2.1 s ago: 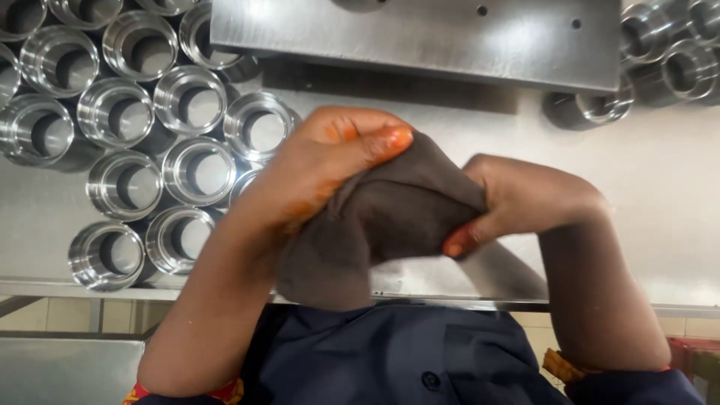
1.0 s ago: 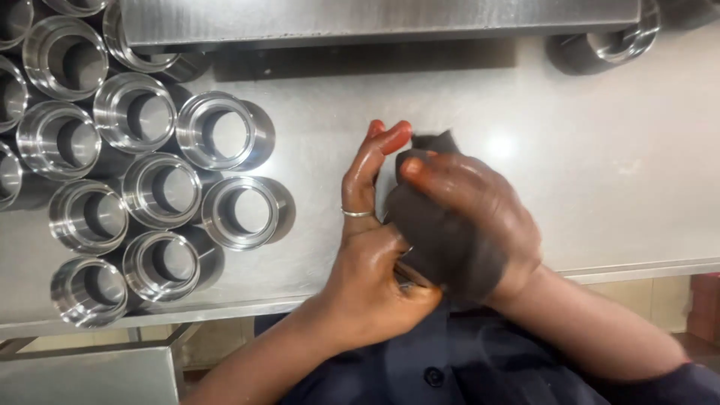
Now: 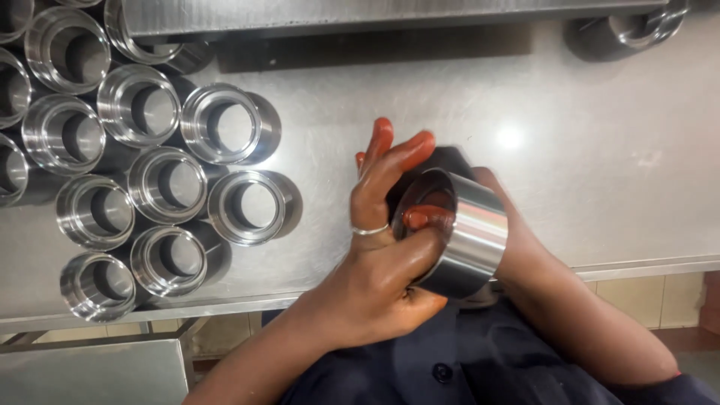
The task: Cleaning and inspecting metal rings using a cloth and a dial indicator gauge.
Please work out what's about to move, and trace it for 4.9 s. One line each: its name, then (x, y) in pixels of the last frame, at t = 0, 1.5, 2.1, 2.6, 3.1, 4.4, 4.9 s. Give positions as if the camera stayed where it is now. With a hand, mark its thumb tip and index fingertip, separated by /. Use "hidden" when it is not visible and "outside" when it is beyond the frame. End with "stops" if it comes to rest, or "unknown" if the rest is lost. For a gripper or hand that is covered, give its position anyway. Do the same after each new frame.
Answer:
dark grey cloth: (441, 163) (412, 202) outside outside outside (606, 178) (420, 246)
steel ring: (450, 233) (387, 185) outside hidden hidden (562, 108) (592, 93)
steel ring: (250, 207) (250, 207) (250, 207) (266, 186) (364, 204) (373, 204) (411, 231)
left hand: (442, 266)/(436, 258) (347, 142)/(397, 121) (287, 166)/(280, 151) (323, 214)/(283, 194) (384, 231)/(379, 208) (388, 240)/(382, 174) (447, 256)/(431, 169)
right hand: (426, 206)/(414, 180) (404, 281)/(433, 225) outside outside outside (551, 165)/(586, 128) (414, 221)/(421, 204)

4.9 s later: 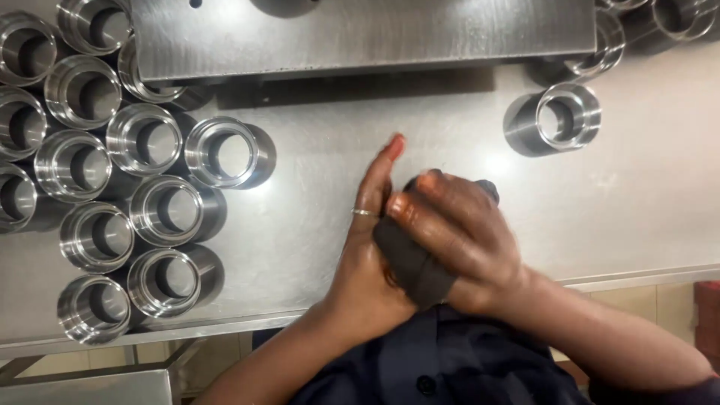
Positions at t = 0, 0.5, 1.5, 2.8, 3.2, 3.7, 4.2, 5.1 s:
dark grey cloth: (419, 256) (475, 197) (465, 223) outside outside outside (640, 20) (482, 197)
steel ring: (411, 242) (441, 245) (393, 200) outside outside outside outside (657, 106)
steel ring: (224, 152) (224, 152) (224, 152) (224, 152) (224, 152) (241, 155) (307, 167) (453, 253)
left hand: (445, 266)/(427, 185) (431, 283)/(428, 272) (364, 203)/(398, 151) (360, 217)/(354, 165) (300, 162)/(278, 141) (297, 157)/(252, 169) (327, 186)/(308, 154) (462, 293)/(447, 273)
right hand: (413, 233)/(419, 217) (427, 216)/(418, 197) (437, 205)/(436, 188) outside outside outside (599, 45)/(630, 35) (427, 232)/(426, 200)

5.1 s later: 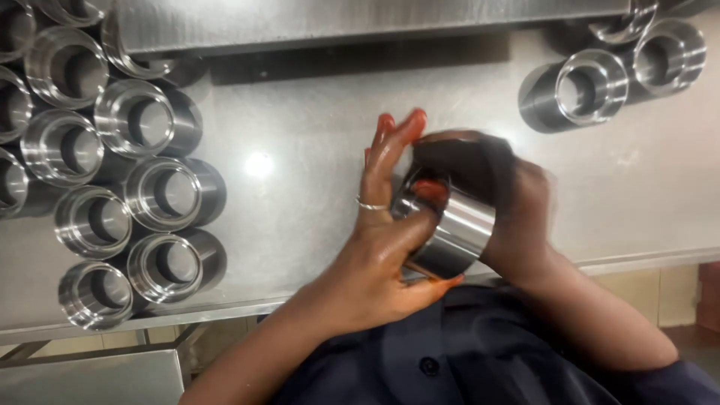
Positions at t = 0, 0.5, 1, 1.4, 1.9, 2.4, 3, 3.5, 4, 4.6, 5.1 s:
dark grey cloth: (478, 169) (472, 177) (467, 234) (405, 212) (403, 196) outside outside outside outside (594, 183) (408, 184)
steel ring: (447, 228) (425, 228) (384, 188) (376, 165) (390, 164) outside outside outside outside (701, 55) (701, 55)
steel ring: (169, 267) (169, 267) (169, 267) (169, 267) (169, 267) (181, 250) (315, 191) (316, 195) (323, 195) (388, 205) (388, 219)
left hand: (455, 268)/(441, 248) (442, 274)/(439, 235) (318, 188)/(389, 127) (314, 156)/(349, 126) (317, 148)/(365, 110) (231, 247)/(169, 237) (318, 189)/(317, 146) (347, 222)/(333, 168) (360, 235)/(336, 152) (396, 250)/(406, 182) (406, 248)/(412, 184)
right hand: (420, 206)/(420, 173) (422, 193)/(431, 161) (419, 242)/(450, 197) (388, 229)/(421, 202) (384, 236)/(409, 207) outside outside outside outside (565, 177)/(564, 159) (402, 199)/(438, 208)

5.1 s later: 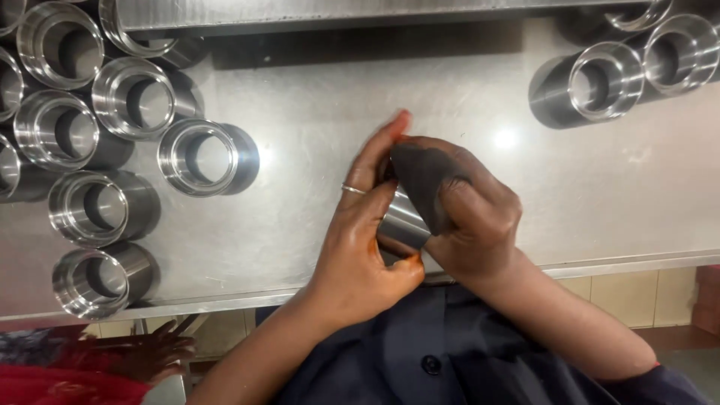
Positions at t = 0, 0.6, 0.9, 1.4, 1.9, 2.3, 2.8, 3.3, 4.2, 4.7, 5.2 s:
dark grey cloth: (425, 182) (467, 282) (437, 150) (473, 179) (457, 208) (440, 156) outside outside outside outside (587, 124)
steel ring: (405, 219) (442, 230) (442, 224) (388, 190) (384, 182) (398, 185) outside outside outside outside outside
steel ring: (202, 158) (202, 158) (202, 158) (202, 158) (202, 158) (202, 158) (210, 158) (377, 154) (368, 182) (354, 177) (404, 166)
left hand: (422, 249)/(431, 183) (437, 271)/(431, 253) (445, 274)/(446, 231) (372, 218)/(391, 134) (344, 182)/(393, 120) (321, 149)/(373, 127) (303, 169)/(267, 121) (391, 175)/(384, 105) (394, 210)/(378, 130) (400, 198)/(376, 117) (413, 201)/(421, 147)
right hand: (417, 199)/(456, 208) (410, 213)/(406, 190) (406, 204)/(413, 174) (428, 187)/(442, 167) (424, 197)/(429, 170) (415, 212)/(421, 179) (524, 28)/(543, 5) outside outside outside unknown

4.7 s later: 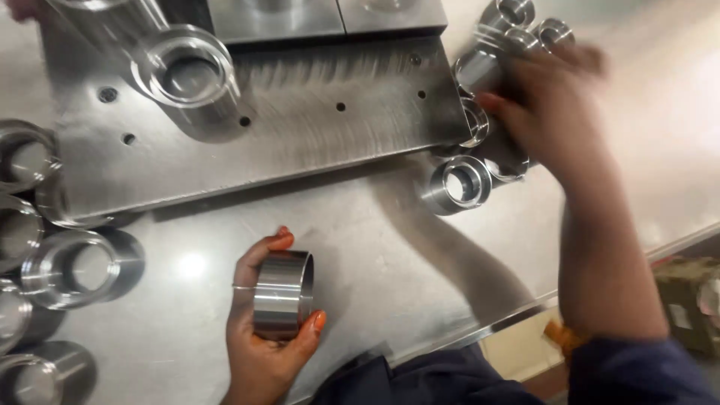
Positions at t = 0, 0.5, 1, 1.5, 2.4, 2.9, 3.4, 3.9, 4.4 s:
dark grey cloth: (512, 107) (448, 219) (367, 360) (340, 248) (358, 265) (350, 275) (370, 249) outside outside
steel ring: (481, 68) (564, 132) stops
steel ring: (283, 295) (324, 276) (342, 295) (356, 300) (293, 281) (314, 302) (326, 237) outside outside
left hand: (324, 313)/(289, 248) (338, 309)/(331, 266) (357, 326)/(349, 301) (357, 339)/(349, 328) (218, 303)/(281, 245) (239, 289)/(287, 257) (246, 296)/(281, 229) (251, 263)/(255, 231) (278, 273)/(269, 237)

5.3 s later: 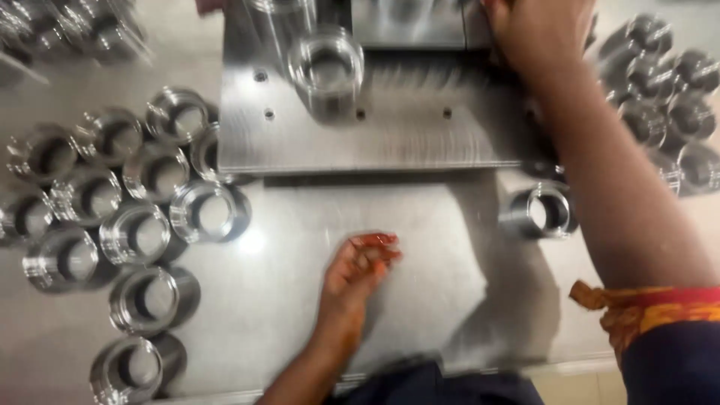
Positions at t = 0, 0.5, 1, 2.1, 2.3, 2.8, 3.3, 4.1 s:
dark grey cloth: (600, 185) (636, 293) (559, 266) (448, 274) (475, 301) (471, 306) (463, 264) hidden
steel ring: (587, 160) (627, 256) (602, 250) stops
steel ring: (130, 369) (150, 373) (240, 355) (436, 298) (417, 300) (426, 315) (441, 250) hidden
steel ring: (147, 299) (147, 299) (147, 299) (147, 299) (147, 299) (147, 299) (147, 299) (226, 287)
left hand: (385, 266)/(384, 241) (181, 367)/(133, 384) (219, 353)/(198, 312) (409, 302)/(426, 239) (385, 296)/(410, 238) (376, 282)/(408, 257) (384, 294)/(379, 219) (265, 298)/(231, 305)

